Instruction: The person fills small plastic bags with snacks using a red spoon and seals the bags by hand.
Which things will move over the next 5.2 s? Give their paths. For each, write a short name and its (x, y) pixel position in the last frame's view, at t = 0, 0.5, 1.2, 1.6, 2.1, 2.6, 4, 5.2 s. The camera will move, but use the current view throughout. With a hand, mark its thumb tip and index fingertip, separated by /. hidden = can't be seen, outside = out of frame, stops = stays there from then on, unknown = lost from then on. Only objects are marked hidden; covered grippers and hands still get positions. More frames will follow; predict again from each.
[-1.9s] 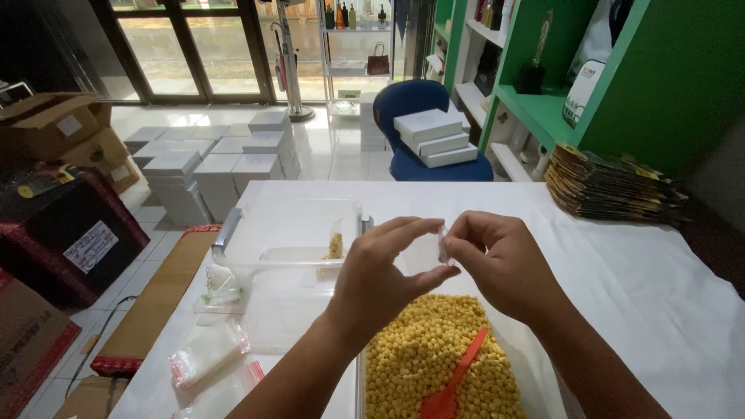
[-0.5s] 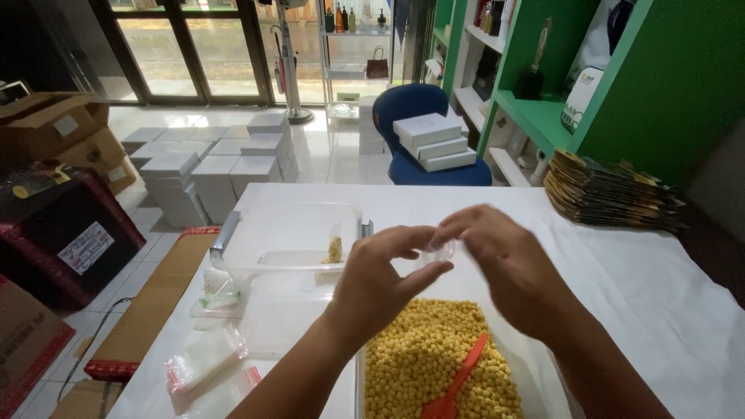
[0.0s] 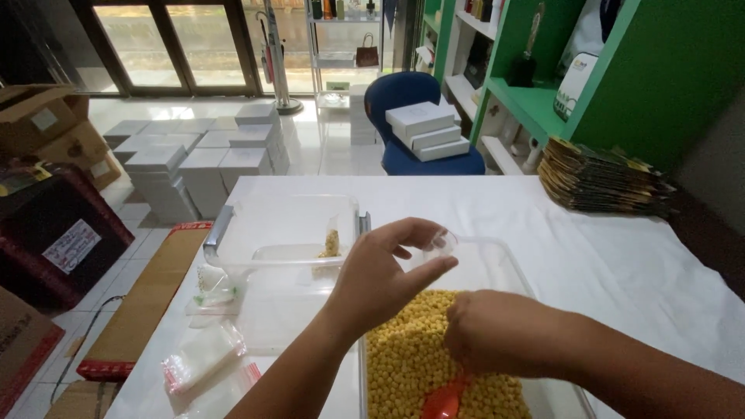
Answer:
red plastic spoon: (456, 383) (440, 334) (445, 340) (506, 270) (487, 261) (485, 265) (433, 367) (518, 255)
small clear zip bag: (432, 249) (427, 263) (422, 270) (429, 276) (425, 277) (422, 278) (420, 247) (434, 271)
left hand: (454, 262)/(444, 236) (447, 281)/(442, 254) (441, 282)/(434, 261) (447, 299)/(442, 264) (445, 297)/(442, 268) (448, 298)/(442, 270) (431, 235)/(434, 227) (457, 288)/(451, 263)
right hand: (474, 362)/(481, 361) (455, 332)/(450, 341) (461, 327)/(476, 335) (513, 266)/(533, 273) (498, 255)/(521, 265) (494, 257)/(511, 268) (452, 353)/(463, 367) (533, 252)/(544, 266)

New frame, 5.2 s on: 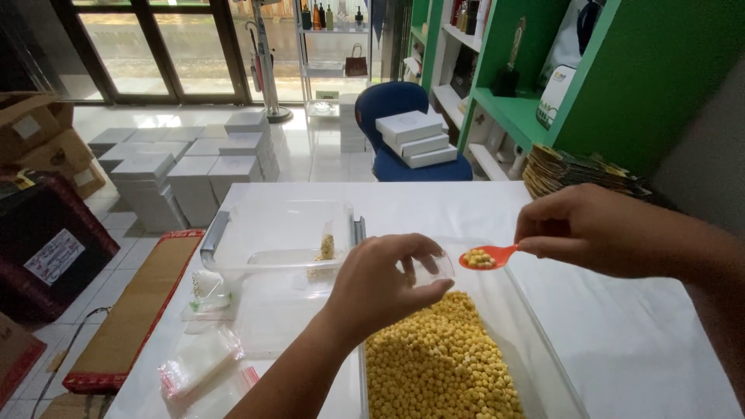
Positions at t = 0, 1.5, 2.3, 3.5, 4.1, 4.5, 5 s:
red plastic spoon: (506, 251) (448, 390) (507, 251) (489, 262) (445, 374) stops
small clear zip bag: (428, 269) (406, 239) (423, 268) (419, 259) (419, 280) (431, 261) (425, 268)
left hand: (451, 284)/(444, 261) (418, 224)/(420, 216) (447, 280)/(442, 257) (434, 261)/(428, 250) (450, 275)/(418, 263) (433, 248)/(429, 253) (425, 244)/(423, 253)
right hand: (520, 250)/(530, 263) (458, 378)/(478, 382) (518, 250)/(533, 265) (503, 266)/(514, 274) (440, 264)/(442, 271) (450, 246)/(451, 258) (439, 248)/(445, 256)

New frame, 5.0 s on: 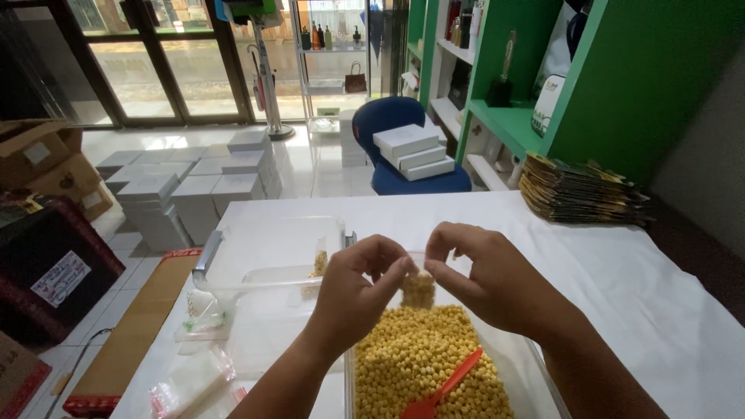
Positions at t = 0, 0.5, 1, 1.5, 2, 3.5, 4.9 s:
small clear zip bag: (418, 283) (421, 290) (403, 280) (375, 255) (317, 268) stops
small clear zip bag: hidden hidden hidden hidden hidden outside (396, 258)
left hand: (411, 260)/(411, 269) (423, 271)/(418, 279) (402, 254)/(399, 267) (354, 224)/(365, 234) (308, 236)/(298, 190) outside (407, 256)/(383, 230)
right hand: (426, 264)/(433, 272) (420, 276)/(429, 281) (421, 265)/(430, 274) (413, 272)/(447, 291) (404, 320)/(428, 328) (407, 330)/(433, 336) (416, 262)/(412, 264)

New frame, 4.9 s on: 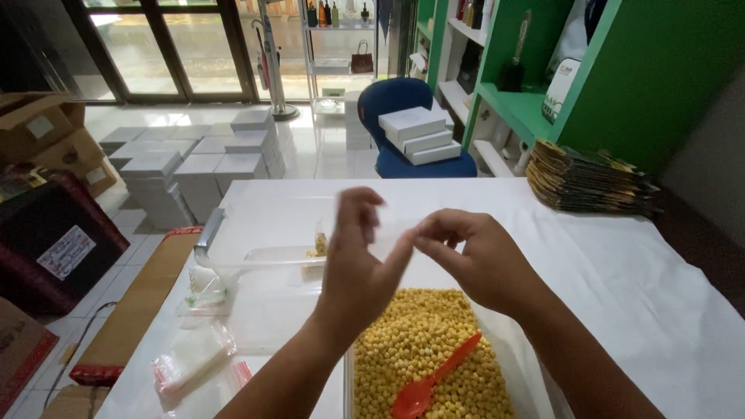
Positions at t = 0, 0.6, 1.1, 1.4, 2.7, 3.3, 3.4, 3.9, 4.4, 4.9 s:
small clear zip bag: (396, 236) (402, 243) (416, 247) (413, 248) (418, 246) (410, 248) (410, 249) (415, 255) (421, 265) (423, 264)
left hand: (407, 235)/(383, 207) (419, 239)/(406, 245) (429, 239)/(416, 244) (417, 235)/(417, 242) (408, 256)/(399, 272) (431, 256)/(422, 229) (438, 263)/(424, 227) (441, 265)/(431, 242) (444, 281)/(435, 271) (445, 283)/(428, 261)
right hand: (416, 241)/(412, 243) (424, 244)/(422, 251) (413, 243)/(415, 253) (414, 253)/(415, 261) (430, 250)/(442, 268) (427, 247)/(433, 264) (422, 246)/(438, 265) (417, 247)/(439, 262) (471, 326)/(488, 334) (447, 370)/(454, 367)

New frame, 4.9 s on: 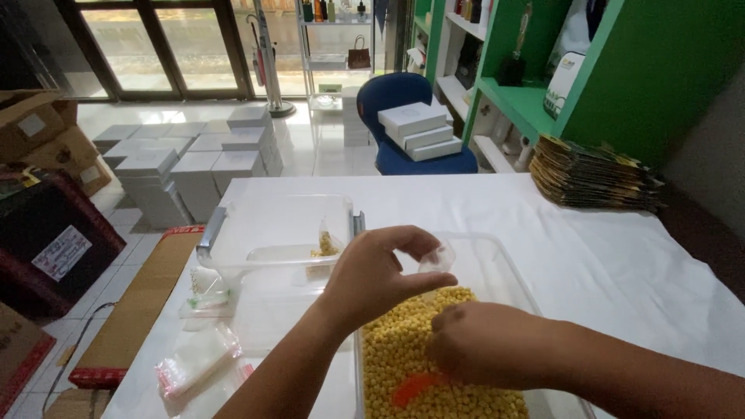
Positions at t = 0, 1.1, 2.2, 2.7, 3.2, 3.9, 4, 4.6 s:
red plastic spoon: (438, 378) (504, 283) (464, 269) (480, 259) (447, 351) (490, 310) (517, 272) (491, 256)
small clear zip bag: (432, 262) (431, 269) (432, 278) (426, 274) (414, 237) (428, 257) (431, 261) (428, 269)
left hand: (455, 282)/(437, 259) (449, 292)/(438, 262) (459, 299)/(447, 275) (455, 294)/(447, 269) (426, 236)/(423, 216) (451, 275)/(441, 249) (451, 282)/(443, 250) (456, 291)/(447, 256)
right hand: (455, 369)/(463, 366) (519, 277)/(527, 287) (481, 261)/(496, 266) (492, 259)/(503, 265) (469, 339)/(465, 342) (503, 302)/(526, 313) (526, 266)/(551, 279) (496, 252)/(525, 261)

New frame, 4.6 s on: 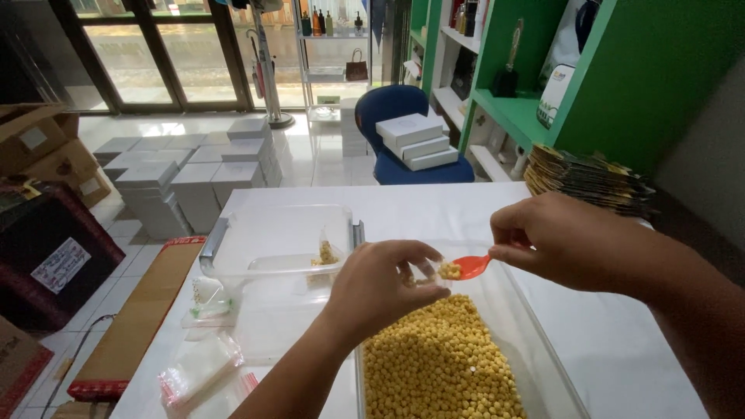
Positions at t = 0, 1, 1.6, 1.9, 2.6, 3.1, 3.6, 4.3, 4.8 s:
red plastic spoon: (484, 261) (443, 394) (501, 295) (494, 256) (483, 260) (494, 273) (445, 367) stops
small clear zip bag: (425, 275) (418, 256) (419, 268) (418, 273) (422, 276) (423, 266) (419, 279) (418, 264) (420, 261)
left hand: (452, 295)/(443, 262) (435, 254)/(427, 238) (447, 286)/(438, 259) (447, 294)/(439, 261) (450, 293)/(437, 264) (445, 276)/(425, 260) (440, 279)/(413, 272) (403, 236)/(411, 247) (405, 238)/(411, 244)
right hand: (490, 258)/(518, 265) (449, 388)/(468, 382) (509, 292)/(533, 299) (503, 258)/(523, 264) (492, 259)/(525, 261) (507, 281)/(525, 285) (437, 285)/(465, 297) (435, 234)/(432, 247) (426, 241)/(425, 250)

